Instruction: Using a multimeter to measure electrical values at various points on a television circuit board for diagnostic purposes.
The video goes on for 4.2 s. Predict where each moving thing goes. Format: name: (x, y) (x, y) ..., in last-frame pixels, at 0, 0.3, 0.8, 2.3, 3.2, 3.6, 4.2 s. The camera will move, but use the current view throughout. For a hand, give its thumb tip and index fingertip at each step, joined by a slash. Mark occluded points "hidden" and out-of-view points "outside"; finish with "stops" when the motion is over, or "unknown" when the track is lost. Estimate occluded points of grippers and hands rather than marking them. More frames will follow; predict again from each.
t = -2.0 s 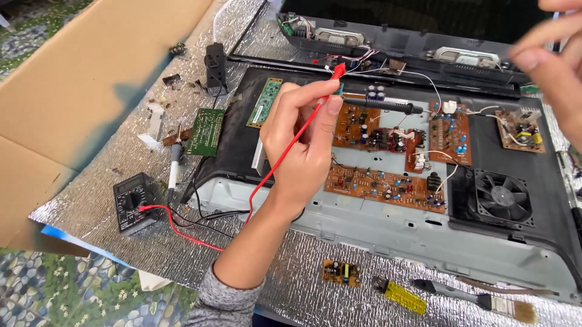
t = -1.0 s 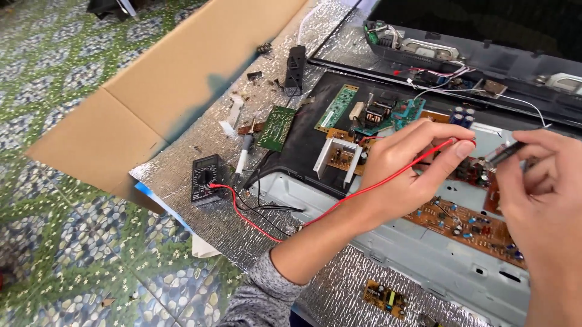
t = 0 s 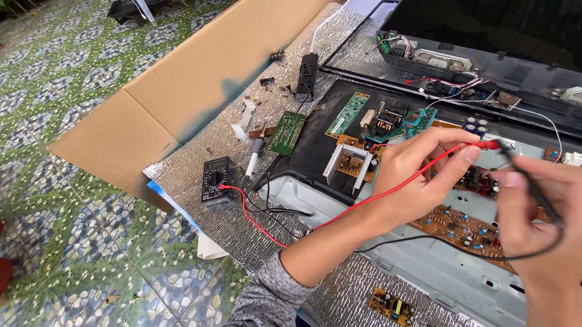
red multimeter probe: (482, 145) (479, 143) (444, 121) (459, 131) (432, 143) (428, 145) (428, 147)
black multimeter probe: (528, 182) (526, 182) (533, 189) (501, 176) (461, 177) (452, 172) (448, 172)
left hand: (472, 152)/(474, 142) (464, 147)/(467, 137) (431, 120)/(432, 111) (437, 124)/(437, 119) (440, 134)/(435, 140) stops
right hand: (511, 177)/(524, 160) (509, 172)/(523, 164) (516, 185)/(536, 170) (493, 171)/(494, 165) (458, 179)/(456, 174) (454, 173)/(448, 168) (453, 174)/(445, 168)

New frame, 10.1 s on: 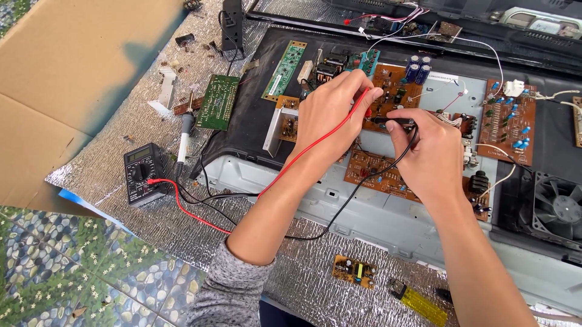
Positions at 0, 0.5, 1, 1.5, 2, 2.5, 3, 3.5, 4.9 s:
red multimeter probe: (368, 103) (368, 103) (367, 106) (370, 100) (380, 118) (372, 107) stops
black multimeter probe: (394, 121) (395, 119) (398, 115) (428, 113) (402, 132) (386, 129) stops
left hand: (378, 88)/(371, 100) (377, 89)/(371, 100) (378, 91)/(368, 103) (379, 84)/(371, 97) (396, 91)/(381, 105) (382, 96)/(373, 106) (378, 98)/(372, 105) (381, 99)/(371, 105) (385, 99)/(369, 106)
right hand: (399, 123)/(391, 120) (399, 121)/(390, 117) (395, 117)/(396, 111) (419, 112)/(418, 109) (403, 137)/(400, 129) (382, 129)/(377, 126) (385, 127)/(380, 125) (384, 126)/(379, 124) (381, 123)/(376, 122)

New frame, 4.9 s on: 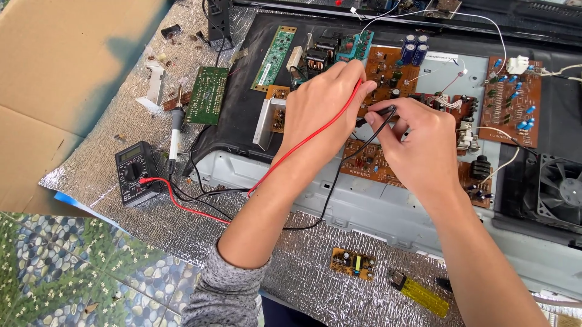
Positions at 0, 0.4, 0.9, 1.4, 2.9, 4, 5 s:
red multimeter probe: (358, 94) (375, 124) (393, 121) (412, 141) (375, 123) stops
black multimeter probe: (376, 115) (406, 127) (405, 134) (442, 147) (411, 129) (392, 139) (393, 138)
left hand: (377, 83)/(360, 92) (393, 104)/(375, 112) (411, 113)/(389, 121) (430, 124)/(413, 131) (396, 101)/(373, 111) (392, 110)/(373, 115) (391, 108)/(375, 116)
right hand: (375, 109)/(370, 109) (399, 127)/(399, 128) (408, 144)/(431, 157) (437, 150)/(450, 156) (411, 135)/(410, 133) (400, 149)/(394, 143) (399, 151)/(396, 146)

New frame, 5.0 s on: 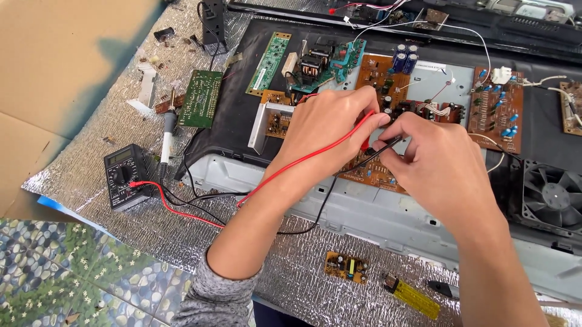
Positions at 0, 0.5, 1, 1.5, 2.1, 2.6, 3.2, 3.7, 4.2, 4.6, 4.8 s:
left hand: (384, 115)/(368, 122) (385, 115)/(367, 123) (384, 116)/(367, 123) (381, 115)/(367, 122) (384, 118)/(366, 122) (379, 119)/(361, 124) (381, 123)/(362, 130) (381, 122)/(364, 126) (377, 123)/(360, 126) stops
right hand: (391, 157)/(388, 152) (392, 154)/(387, 150) (390, 154)/(389, 150) (387, 152)/(388, 150) (390, 155)/(389, 151) (383, 152)/(390, 153) (387, 151)/(394, 153) (385, 152)/(391, 152) (381, 152)/(394, 153) stops

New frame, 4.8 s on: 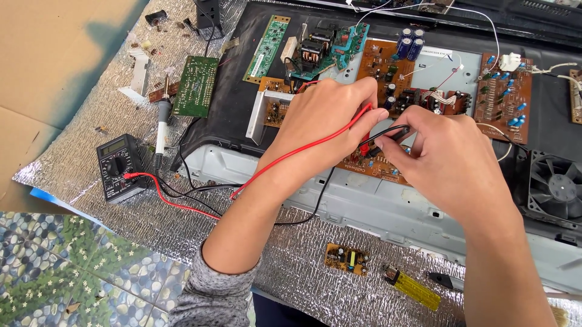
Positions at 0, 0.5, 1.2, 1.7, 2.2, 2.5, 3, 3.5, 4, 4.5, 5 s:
red multimeter probe: (366, 132) (365, 131) (365, 131) (366, 131) (369, 112) (372, 113) (373, 108) stops
left hand: (383, 114)/(360, 115) (382, 112)/(359, 113) (382, 112)/(360, 114) (383, 111)/(360, 113) (381, 108)/(360, 112) (382, 108)/(363, 110) (383, 106)/(362, 108) stops
right hand: (384, 143)/(399, 144) (385, 144)/(399, 144) (386, 144)/(399, 147) (391, 144)/(400, 142) (384, 144)/(387, 144) (390, 142)/(393, 137) (387, 136)/(409, 145) (384, 138)/(406, 145) (384, 138)/(409, 146) (382, 139)/(413, 150) (380, 148)/(380, 145)

